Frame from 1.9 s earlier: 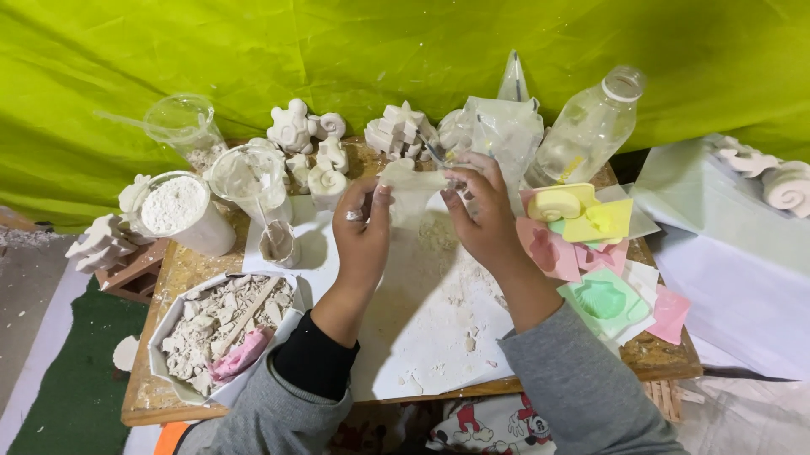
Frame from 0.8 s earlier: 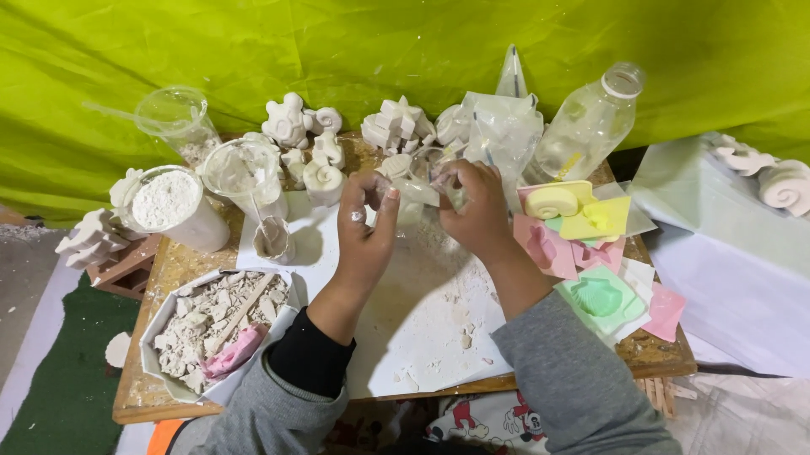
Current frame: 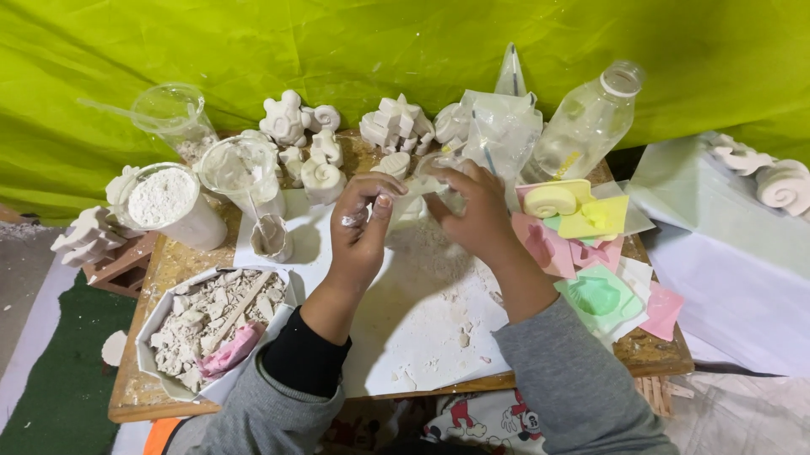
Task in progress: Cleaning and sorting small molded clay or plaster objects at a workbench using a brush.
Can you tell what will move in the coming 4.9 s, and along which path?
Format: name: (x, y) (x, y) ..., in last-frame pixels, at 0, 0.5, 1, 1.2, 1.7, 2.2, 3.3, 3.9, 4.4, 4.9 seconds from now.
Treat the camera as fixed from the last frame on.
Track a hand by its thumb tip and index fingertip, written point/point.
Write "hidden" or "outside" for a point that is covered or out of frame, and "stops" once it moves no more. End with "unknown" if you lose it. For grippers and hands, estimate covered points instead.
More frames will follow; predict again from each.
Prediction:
clear plastic bag with plaster figure: (411, 206) (417, 213) (426, 224) (428, 221) (424, 228) (427, 213) (444, 220) (457, 202) (444, 199) (439, 219)
thin blue paintbrush: (453, 167) (461, 171) (488, 197) (492, 202) (452, 214) (461, 191) (469, 196) (510, 186) (489, 188) (460, 212)
left hand: (384, 190)/(396, 196) (386, 194)/(397, 199) (400, 206)/(412, 213) (403, 208)/(415, 215) (409, 215)/(422, 221) (408, 201)/(388, 152) (407, 245)/(402, 239) (430, 211)/(439, 215) (410, 197)/(421, 200) (428, 211)/(426, 222)
right hand: (431, 200)/(429, 177) (445, 174)/(448, 173) (501, 197)/(473, 201) (508, 194)/(479, 208) (440, 216)/(430, 228) (438, 194)/(452, 221) (468, 178)/(459, 206) (529, 169)/(511, 181) (502, 171)/(479, 188) (460, 190)/(455, 224)

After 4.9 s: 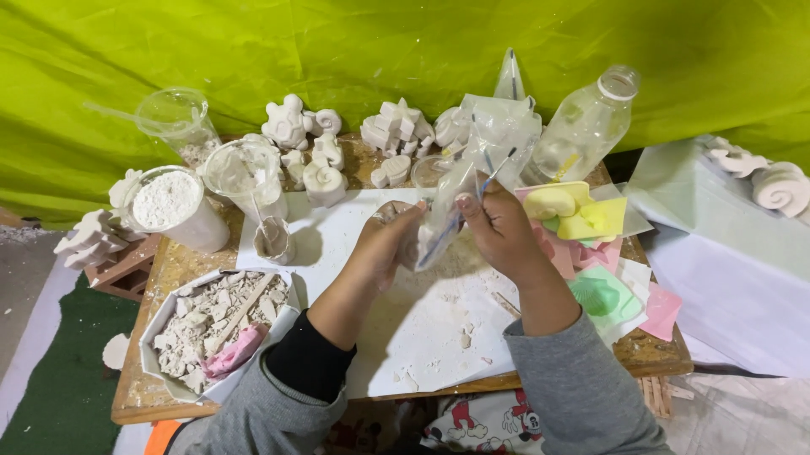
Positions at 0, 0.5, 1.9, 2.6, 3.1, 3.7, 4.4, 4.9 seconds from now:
clear plastic bag with plaster figure: (440, 221) (417, 242) (410, 250) (422, 249) (418, 250) (423, 251) (411, 245) (406, 251)
thin blue paintbrush: (463, 212) (440, 232) (410, 250) (416, 243) (420, 239) (421, 240) (412, 255) (405, 267)
left hand: (430, 214)/(428, 224) (407, 200)/(412, 204) (381, 222)/(384, 233) (425, 242)/(381, 268) (423, 244)/(408, 258) (427, 249)/(412, 262) (392, 244)/(386, 252) (386, 241)/(383, 250)
right hand: (461, 192)/(457, 226) (434, 225)/(451, 256) (429, 227)/(422, 233) (424, 220)/(432, 200) (432, 219)/(436, 225) (420, 232)/(428, 227) (457, 253)/(441, 178) (443, 290)/(413, 252)

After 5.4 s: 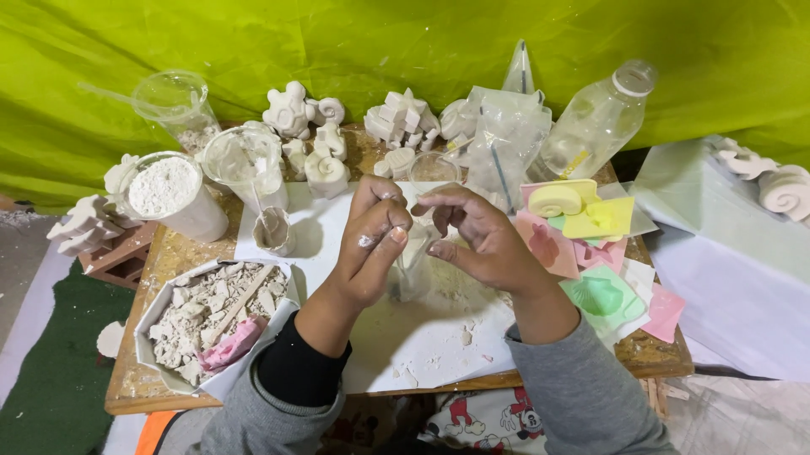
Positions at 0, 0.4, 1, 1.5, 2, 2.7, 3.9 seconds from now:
clear plastic bag with plaster figure: (414, 249) (420, 241) (420, 236) (416, 242) (422, 249) (412, 251) (646, 138)
thin blue paintbrush: (421, 254) (428, 248) (427, 240) (430, 247) (417, 255) (405, 247) (640, 141)
left hand: (399, 227)/(397, 241) (421, 238)/(416, 202) (391, 185)/(385, 182) (414, 203)/(395, 170) (440, 229)/(434, 208) (399, 199)/(402, 188) (420, 210)/(411, 175)
right hand: (429, 250)/(424, 204) (448, 215)/(449, 213) (431, 213)/(432, 206) (429, 234)/(442, 226) (455, 196)/(467, 190) (411, 244)/(418, 232) (663, 124)/(659, 114)

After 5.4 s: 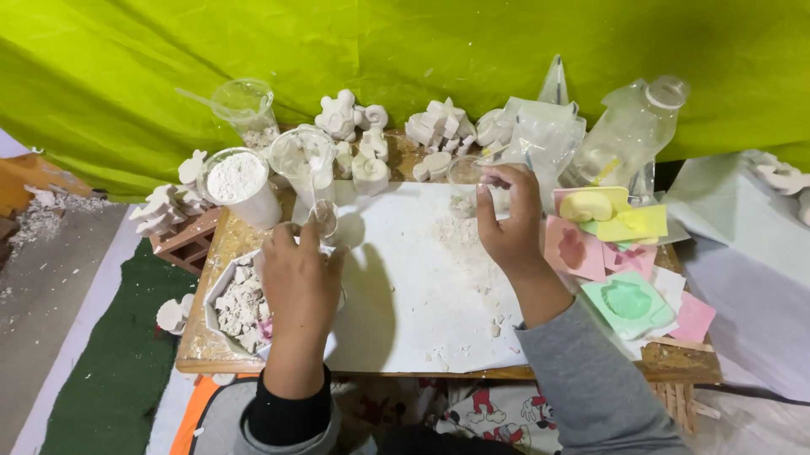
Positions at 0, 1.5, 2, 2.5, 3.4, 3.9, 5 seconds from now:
white bowl of plaster scraps: (259, 303) (421, 288) stops
small plaster-coated cup: (324, 221) (324, 221) (320, 224) (340, 238) (425, 247) (416, 244) (414, 240)
plaster-coated stirring stick: (314, 197) (314, 197) (315, 202) (341, 211) (439, 225) (439, 224) (446, 219)
left hand: (336, 252)/(317, 232) (355, 274)/(339, 254) (338, 252)/(310, 214) (356, 263)/(334, 230) (424, 271)/(420, 230) (416, 266)/(411, 234) (429, 258)/(425, 220)
right hand: (481, 185)/(485, 169) (437, 215)/(427, 199) (434, 219)/(422, 204) (428, 227)/(420, 207) (440, 224)/(433, 217) (445, 222)/(435, 219) (455, 214)/(442, 214)

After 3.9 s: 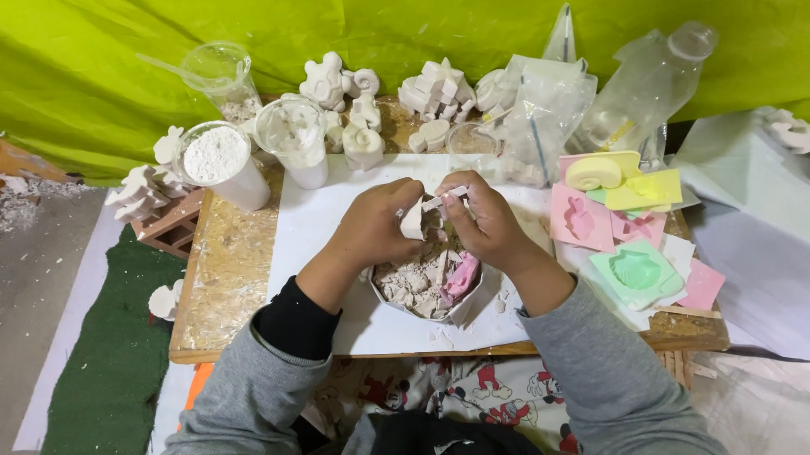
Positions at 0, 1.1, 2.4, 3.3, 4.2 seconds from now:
left hand: (419, 243)/(413, 209) (434, 234)/(427, 193) (433, 212)/(437, 218) (440, 234)/(435, 199) (433, 217)/(430, 200)
right hand: (451, 196)/(439, 192) (461, 187)/(446, 187) (461, 192)/(447, 194) (468, 180)/(452, 179) (462, 181)/(452, 182)

